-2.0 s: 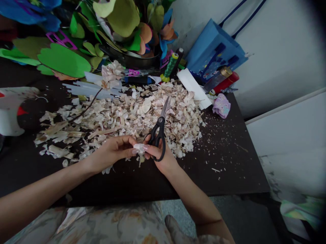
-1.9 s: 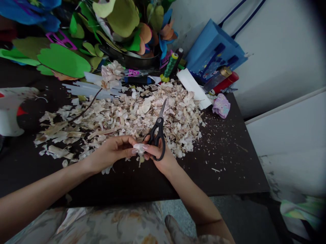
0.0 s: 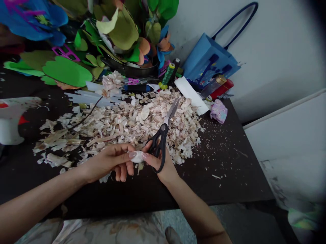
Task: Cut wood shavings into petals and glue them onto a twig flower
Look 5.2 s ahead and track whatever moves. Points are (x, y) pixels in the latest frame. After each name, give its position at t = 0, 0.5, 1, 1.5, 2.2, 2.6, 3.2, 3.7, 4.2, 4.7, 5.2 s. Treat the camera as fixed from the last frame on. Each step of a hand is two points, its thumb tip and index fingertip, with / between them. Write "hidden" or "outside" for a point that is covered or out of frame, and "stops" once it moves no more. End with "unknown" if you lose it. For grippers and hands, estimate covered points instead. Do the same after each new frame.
black-handled scissors: (164, 130) (164, 130) (177, 115) (165, 126) (159, 129) (161, 129) (163, 127) (160, 128) (158, 128) (162, 127) (161, 130)
small pale wood shaving: (138, 157) (137, 149) (137, 140) (139, 145) (141, 150) (139, 151) (139, 151) (138, 152) (138, 151) (138, 147) (136, 150)
left hand: (138, 153)/(134, 158) (133, 147)/(132, 153) (127, 142)/(135, 141) (126, 151)/(138, 149) (124, 158)/(139, 155) (125, 157)/(138, 155) (131, 153)/(139, 154) (133, 155)/(136, 157) (133, 153)/(134, 155) (133, 148)/(135, 148) (135, 145)/(133, 151)
right hand: (143, 154)/(148, 148) (141, 155)/(148, 146) (153, 135)/(157, 133) (141, 150)/(150, 142) (137, 155)/(147, 147) (138, 154)/(148, 145) (142, 151)/(149, 144) (140, 152)/(147, 146) (138, 152)/(147, 146) (144, 146)/(149, 144) (140, 152)/(148, 146)

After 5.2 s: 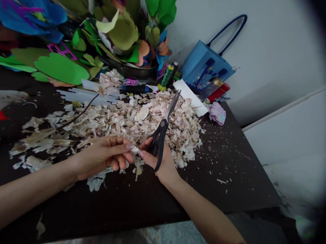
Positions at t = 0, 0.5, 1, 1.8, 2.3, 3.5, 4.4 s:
black-handled scissors: (162, 127) (162, 126) (161, 127) (140, 137) (131, 142) (129, 144) (130, 145)
small pale wood shaving: (135, 150) (133, 148) (133, 148) (118, 126) (109, 114) stops
left hand: (133, 145)/(131, 151) (135, 148)/(130, 152) (135, 146)/(130, 152) (121, 129)/(119, 131) (113, 116)/(112, 115) stops
right hand: (139, 152)/(148, 146) (142, 150)/(147, 145) (139, 154)/(145, 146) (137, 162)/(135, 160) (131, 168)/(132, 170) (128, 170)/(133, 172) (127, 168)/(134, 172)

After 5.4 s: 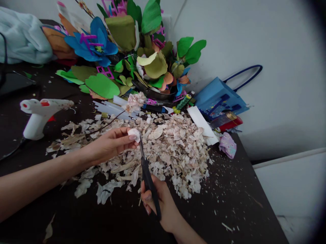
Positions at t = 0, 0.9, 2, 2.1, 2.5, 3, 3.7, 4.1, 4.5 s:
black-handled scissors: (145, 165) (151, 161) (150, 169) (151, 169) (151, 173) (149, 178) stops
small pale wood shaving: (134, 135) (135, 137) (130, 130) (130, 130) (129, 136) (127, 146) stops
left hand: (136, 137)/(136, 138) (136, 139)/(136, 140) (133, 128)/(131, 133) (133, 129)/(131, 133) (132, 136)/(130, 139) (129, 145)/(128, 147) (129, 147)/(126, 148) stops
right hand: (140, 193)/(142, 194) (152, 189)/(145, 188) (157, 198)/(153, 196) (160, 199)/(155, 197) (162, 202)/(158, 202) (159, 203)/(159, 206) (156, 206)/(159, 207) (154, 206)/(159, 207) (153, 204)/(158, 207)

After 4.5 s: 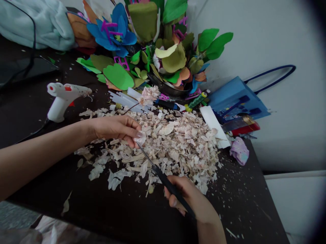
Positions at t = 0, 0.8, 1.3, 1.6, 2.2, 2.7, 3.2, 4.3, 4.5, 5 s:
black-handled scissors: (158, 171) (161, 164) (161, 161) (160, 160) stops
small pale wood shaving: (141, 138) (145, 127) (148, 128) stops
left hand: (143, 139)/(140, 141) (149, 129)/(145, 132) (150, 128)/(147, 132) (151, 129)/(147, 132) stops
right hand: (162, 197)/(166, 201) (165, 192)/(162, 189) (164, 187)/(159, 186) (162, 185)/(157, 185) (163, 185)/(157, 185) (161, 183)/(158, 185) (161, 183)/(157, 185) (156, 181)/(157, 185) (157, 181)/(157, 185) (162, 183)/(159, 185)

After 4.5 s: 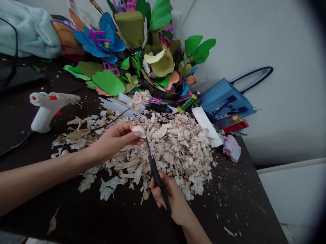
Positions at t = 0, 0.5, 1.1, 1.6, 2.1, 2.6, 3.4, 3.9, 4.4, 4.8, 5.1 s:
black-handled scissors: (152, 162) (153, 163) (153, 162) (153, 162) (153, 162) (152, 164) (152, 165) (154, 164) (169, 153) (174, 152) (178, 153)
small pale wood shaving: (139, 131) (140, 132) (139, 131) (139, 131) (140, 131) (140, 133) (138, 135) (136, 138) (143, 148) (149, 161) (150, 167)
left hand: (143, 133)/(137, 136) (143, 133)/(138, 136) (142, 133)/(138, 137) (142, 132)/(138, 136) (142, 133)/(139, 135) (142, 135)/(139, 138) (141, 139)/(137, 140) (139, 140)/(137, 142) (146, 150)/(142, 152) (151, 162)/(148, 164) (152, 169)/(149, 169)
right hand: (150, 187)/(152, 190) (154, 188)/(153, 190) (151, 188)/(152, 190) (150, 187)/(153, 191) (149, 188)/(153, 191) (152, 193)/(152, 193) (150, 192)/(153, 195) (158, 192)/(154, 193) (163, 175)/(159, 178) (160, 176)/(161, 174) (160, 177)/(162, 171)

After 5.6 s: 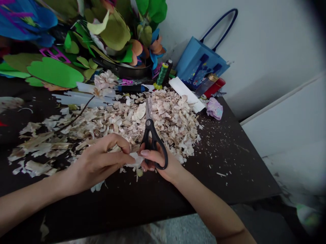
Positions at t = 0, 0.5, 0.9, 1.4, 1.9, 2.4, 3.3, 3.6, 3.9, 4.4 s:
black-handled scissors: (150, 127) (157, 125) (154, 128) (135, 142) (129, 144) (128, 144) (132, 144) (135, 145) (134, 145) (144, 138)
small pale wood shaving: (135, 160) (137, 153) (130, 153) (108, 123) (104, 120) (105, 121) (105, 120) (101, 120) stops
left hand: (123, 156)/(138, 164) (129, 152)/(137, 144) (136, 153)/(132, 156) (111, 122)/(109, 128) (107, 117)/(107, 124) (109, 119)/(106, 126) (108, 117)/(105, 125) (107, 119)/(104, 125) (105, 121)/(103, 126) (105, 123)/(104, 126)
right hand: (140, 152)/(141, 151) (140, 154)/(146, 149) (134, 157)/(143, 152) (131, 167)/(139, 165) (127, 169)/(140, 169) (128, 169)/(139, 169) (130, 168)/(141, 169) (134, 170)/(145, 169) (134, 171)/(144, 170) (140, 157)/(148, 158)

